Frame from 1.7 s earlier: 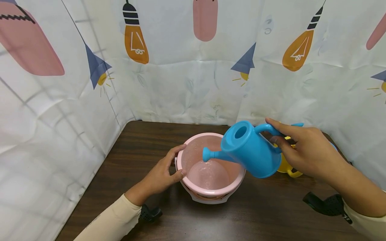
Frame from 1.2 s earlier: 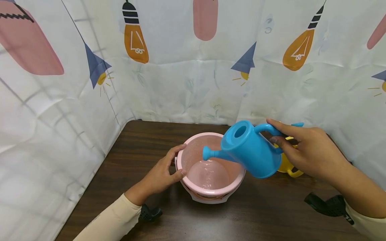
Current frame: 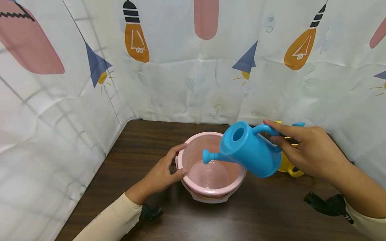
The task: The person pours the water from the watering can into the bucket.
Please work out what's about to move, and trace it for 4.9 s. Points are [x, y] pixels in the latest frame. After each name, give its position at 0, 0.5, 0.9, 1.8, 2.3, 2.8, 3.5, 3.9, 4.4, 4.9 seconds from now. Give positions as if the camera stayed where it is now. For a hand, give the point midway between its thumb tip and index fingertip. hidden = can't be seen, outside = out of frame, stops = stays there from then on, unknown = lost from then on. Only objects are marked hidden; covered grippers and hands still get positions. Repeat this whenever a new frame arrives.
right hand: [267, 133] [266, 133] [266, 133] [265, 133] [265, 133] [265, 133] [262, 133] [261, 132] stops

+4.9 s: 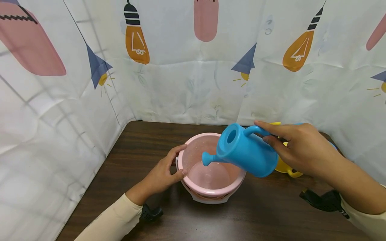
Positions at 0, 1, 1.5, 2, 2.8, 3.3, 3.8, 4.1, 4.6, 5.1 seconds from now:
blue watering can: [247, 150] [247, 150] [246, 148] [245, 148] [245, 147] [244, 146] [243, 146] [243, 146] [247, 148] [256, 149]
right hand: [258, 133] [257, 133] [253, 133] [249, 131] [240, 128] [236, 128] [234, 129] [235, 129] [243, 129] [272, 134]

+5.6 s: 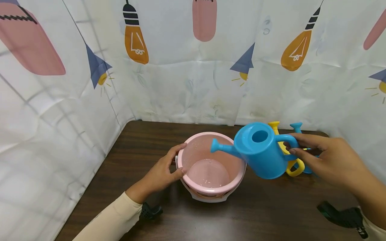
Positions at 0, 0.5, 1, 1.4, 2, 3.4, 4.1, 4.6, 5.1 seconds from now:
blue watering can: [261, 151] [267, 152] [270, 144] [263, 145] [258, 147] stops
yellow watering can: [290, 153] [290, 153] [290, 153] [290, 153] [290, 153] [290, 153] [289, 152] [289, 152] [296, 143]
right hand: [288, 146] [294, 164] [284, 164] [269, 162] [261, 164] [300, 164] [295, 169] [294, 170] [304, 162]

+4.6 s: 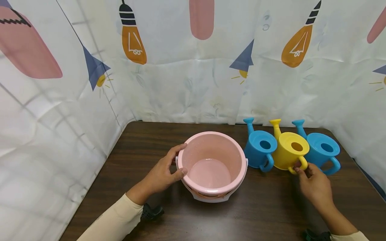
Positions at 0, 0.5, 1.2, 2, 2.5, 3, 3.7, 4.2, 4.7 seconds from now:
yellow watering can: [290, 151] [297, 142] [308, 132] [296, 134] [282, 141] [273, 147] [265, 152] [261, 151] [257, 150]
right hand: [296, 169] [306, 160] [324, 148] [318, 148] [308, 153] [302, 152] [294, 148] [288, 141] [282, 137]

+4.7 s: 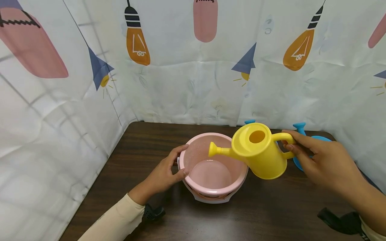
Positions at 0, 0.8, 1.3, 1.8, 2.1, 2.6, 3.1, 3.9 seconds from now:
right hand: [283, 139] [277, 138] [274, 137] stops

